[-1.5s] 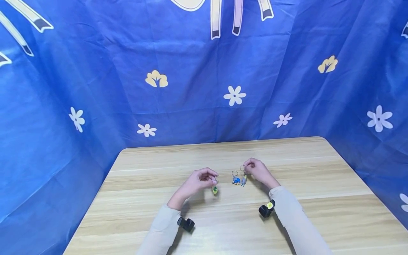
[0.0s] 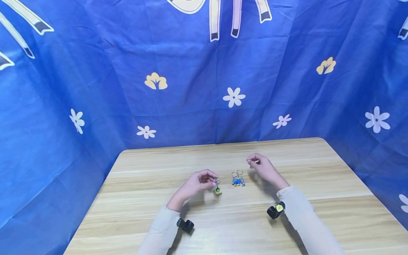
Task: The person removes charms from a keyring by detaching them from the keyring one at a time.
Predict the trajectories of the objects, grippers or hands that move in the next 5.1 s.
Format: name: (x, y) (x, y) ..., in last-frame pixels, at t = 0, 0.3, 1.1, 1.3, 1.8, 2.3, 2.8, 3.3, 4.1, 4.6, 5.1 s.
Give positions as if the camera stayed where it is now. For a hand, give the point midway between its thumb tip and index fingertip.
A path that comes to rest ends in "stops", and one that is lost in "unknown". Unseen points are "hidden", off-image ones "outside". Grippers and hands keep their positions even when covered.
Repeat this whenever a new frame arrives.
right hand: (238, 161) (231, 167) (210, 184) (210, 184) (211, 184) (211, 183) (210, 184) (211, 184) (211, 188) (210, 185) (211, 183)

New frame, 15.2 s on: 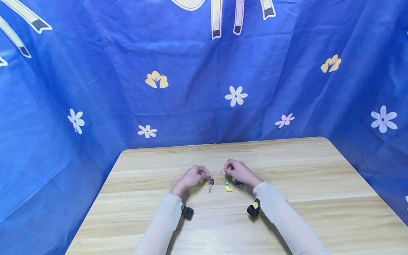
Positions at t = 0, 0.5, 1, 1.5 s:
left hand: (198, 177) (197, 176) (194, 173) (190, 163)
right hand: (214, 171) (214, 169) (214, 166) (223, 157)

